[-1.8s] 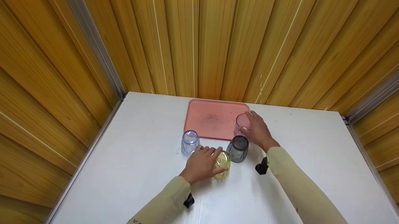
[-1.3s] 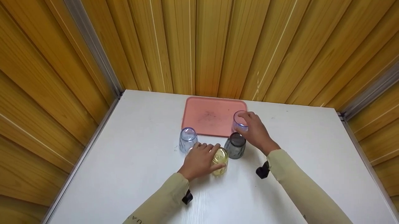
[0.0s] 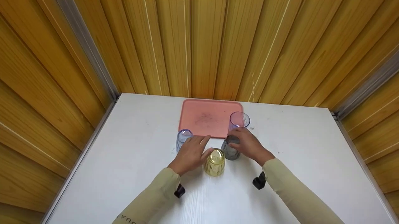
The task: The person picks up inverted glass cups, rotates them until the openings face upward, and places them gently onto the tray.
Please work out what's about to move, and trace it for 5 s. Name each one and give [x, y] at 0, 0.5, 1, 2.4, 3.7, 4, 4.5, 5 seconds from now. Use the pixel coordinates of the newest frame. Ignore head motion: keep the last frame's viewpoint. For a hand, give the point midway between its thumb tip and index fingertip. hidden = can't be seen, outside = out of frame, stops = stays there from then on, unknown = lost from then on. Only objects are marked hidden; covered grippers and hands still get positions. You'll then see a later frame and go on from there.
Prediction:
pale blue glass cup: [184, 139] [187, 139] [190, 139] [190, 140] [195, 138] [198, 138] [201, 135] [204, 133]
left hand: [216, 144] [202, 139] [198, 139] [197, 140] [201, 135] [203, 135] [207, 134] [210, 132]
right hand: [231, 143] [232, 144] [232, 147] [231, 145] [229, 136] [227, 136] [225, 136] [222, 136]

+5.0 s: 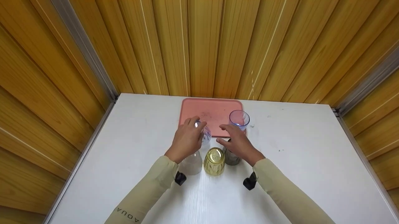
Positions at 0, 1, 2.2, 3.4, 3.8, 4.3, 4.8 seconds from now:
pale blue glass cup: [203, 133] [211, 131] [215, 130] [217, 130] stops
left hand: [209, 131] [213, 125] [215, 127] [217, 134] stops

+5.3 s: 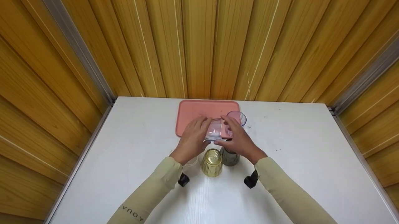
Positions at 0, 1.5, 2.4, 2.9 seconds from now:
pale blue glass cup: [216, 129] [218, 129] [222, 123] [224, 121]
right hand: [220, 131] [219, 130] [226, 124] [230, 121]

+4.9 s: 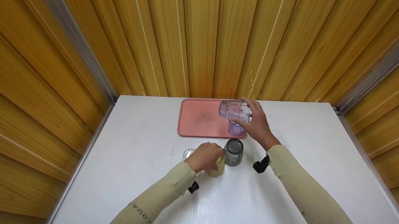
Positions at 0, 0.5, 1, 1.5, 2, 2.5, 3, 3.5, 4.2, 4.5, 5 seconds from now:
pale blue glass cup: [235, 110] [235, 106] stops
right hand: [240, 110] [240, 106] [239, 103] [240, 103] [239, 102] [239, 100] [239, 101] [239, 101] [239, 102] stops

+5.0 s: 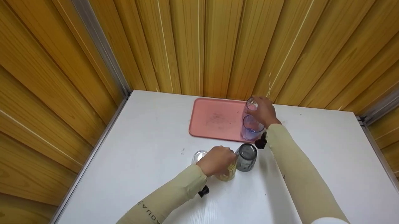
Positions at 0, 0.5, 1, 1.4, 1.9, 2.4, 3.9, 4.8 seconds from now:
right hand: [253, 105] [251, 105] [250, 105] [250, 104] [253, 103] [256, 103] [258, 111] [251, 125]

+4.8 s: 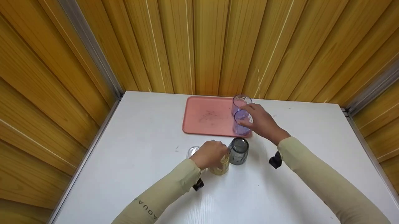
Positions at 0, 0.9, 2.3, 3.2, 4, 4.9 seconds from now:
yellow glass cup: [221, 164] [220, 162] [216, 152] stops
clear colorless glass cup: [193, 153] [193, 153] hidden [200, 155] [199, 152] [192, 145]
left hand: [226, 164] [226, 163] [212, 155] [205, 157] [205, 154] [225, 151]
right hand: [242, 119] [238, 149] [239, 151] [240, 151] [239, 150] [237, 149]

